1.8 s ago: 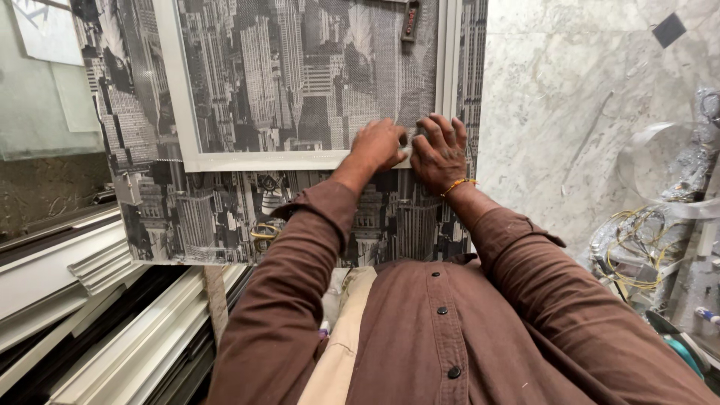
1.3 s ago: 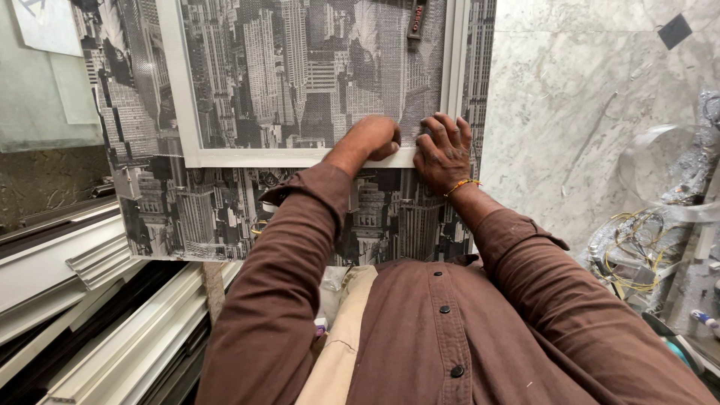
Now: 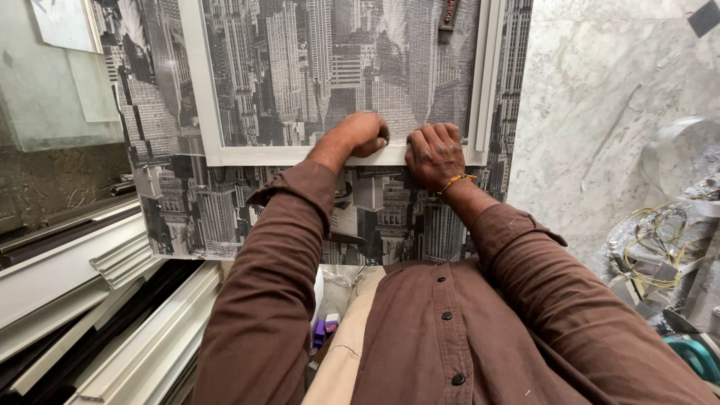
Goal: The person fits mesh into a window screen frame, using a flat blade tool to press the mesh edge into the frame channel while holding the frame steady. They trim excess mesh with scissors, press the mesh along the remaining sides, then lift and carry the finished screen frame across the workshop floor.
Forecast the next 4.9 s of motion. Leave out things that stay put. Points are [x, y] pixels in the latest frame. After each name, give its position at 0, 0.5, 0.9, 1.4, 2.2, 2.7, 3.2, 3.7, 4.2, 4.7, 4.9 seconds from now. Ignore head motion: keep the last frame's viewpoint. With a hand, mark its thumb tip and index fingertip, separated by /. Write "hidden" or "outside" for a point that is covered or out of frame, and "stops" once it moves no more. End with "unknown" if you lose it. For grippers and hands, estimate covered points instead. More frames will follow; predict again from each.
left hand: [382, 144]/[386, 140] [363, 143]/[366, 141] [358, 148]/[361, 141] [334, 148]/[345, 144] [298, 144]/[306, 146] [272, 146]/[281, 142] [276, 145]/[285, 142] [258, 145]/[266, 143] [247, 142]/[251, 142] [241, 142]/[245, 136] [269, 156]/[259, 123]
right hand: [411, 145]/[414, 142] [384, 151]/[384, 143] [371, 145]/[377, 144] [370, 146]/[374, 143] [370, 144]/[373, 141] [367, 148]/[369, 140] [304, 147]/[307, 143] [304, 145]/[307, 142] [305, 146]/[308, 142] [307, 147]/[309, 144] [331, 125]/[327, 110]

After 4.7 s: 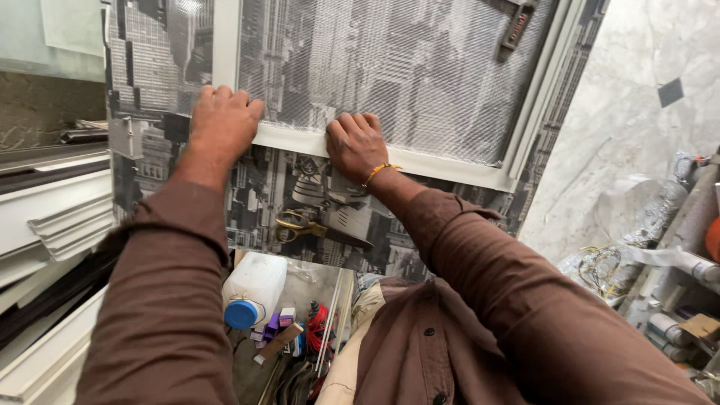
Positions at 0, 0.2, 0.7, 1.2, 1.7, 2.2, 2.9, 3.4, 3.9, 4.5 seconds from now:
metal try square with dark handle: [521, 13] [521, 13] outside outside [507, 55] [482, 82] [473, 92] [487, 98] [507, 103] [517, 98]
left hand: [251, 116]/[256, 110] [287, 139]/[287, 101] [459, 302]/[438, 288] [470, 286]/[443, 281] [413, 128]/[369, 143] [417, 143]/[377, 144] stops
right hand: [330, 137]/[334, 135] [365, 119]/[365, 103] [495, 6]/outside [560, 17]/[555, 13] [559, 41]/[554, 37] [491, 64]/[494, 61] [477, 84]/[482, 81] [496, 82]/[499, 76] [520, 93]/[521, 86] [532, 85]/[537, 76]

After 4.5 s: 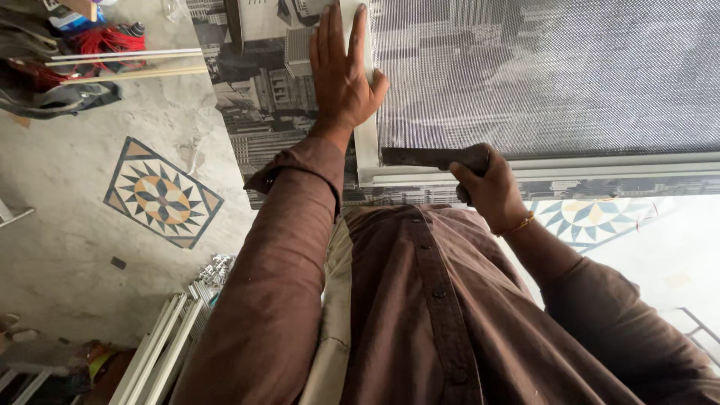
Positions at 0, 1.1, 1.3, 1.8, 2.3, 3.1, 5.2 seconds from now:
metal try square with dark handle: [439, 158] [432, 134] [414, 134] [376, 140] [401, 128] [446, 58] outside
left hand: [376, 67]/[359, 11] [379, 68]/[362, 7] [381, 69]/[362, 6] [381, 68]/[364, 7] [377, 69]/[363, 8] [367, 6]/outside outside
right hand: [453, 166]/[461, 168] [448, 135]/[460, 126] [428, 130]/[434, 118] [390, 144]/[390, 138] [408, 127]/[416, 111] [468, 65]/[469, 64] outside

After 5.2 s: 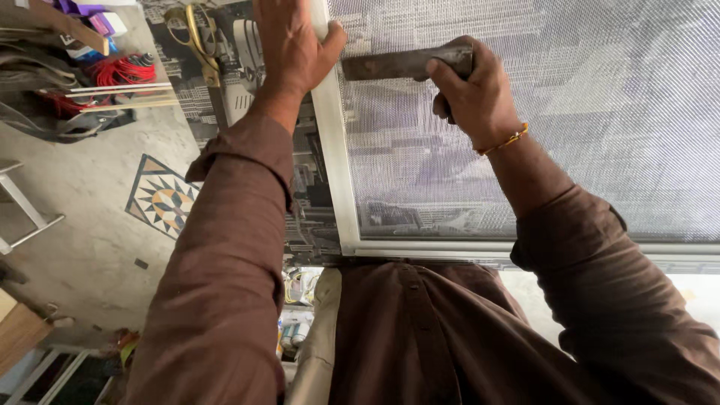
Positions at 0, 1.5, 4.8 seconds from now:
metal try square with dark handle: [409, 64] [395, 154] outside
right hand: [431, 65]/[434, 70] [396, 168]/[403, 165] outside

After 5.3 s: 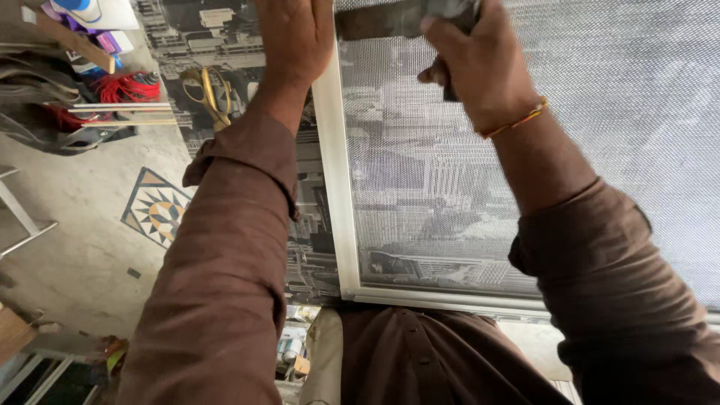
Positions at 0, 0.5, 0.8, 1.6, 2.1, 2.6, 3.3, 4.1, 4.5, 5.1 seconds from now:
metal try square with dark handle: [407, 19] [402, 69] [384, 128] [442, 331] [497, 357] outside outside outside outside outside
right hand: [420, 13]/[426, 16] [414, 76]/[421, 76] [385, 157]/[397, 149] [451, 348]/[448, 346] [499, 373]/[493, 370] outside outside outside outside outside

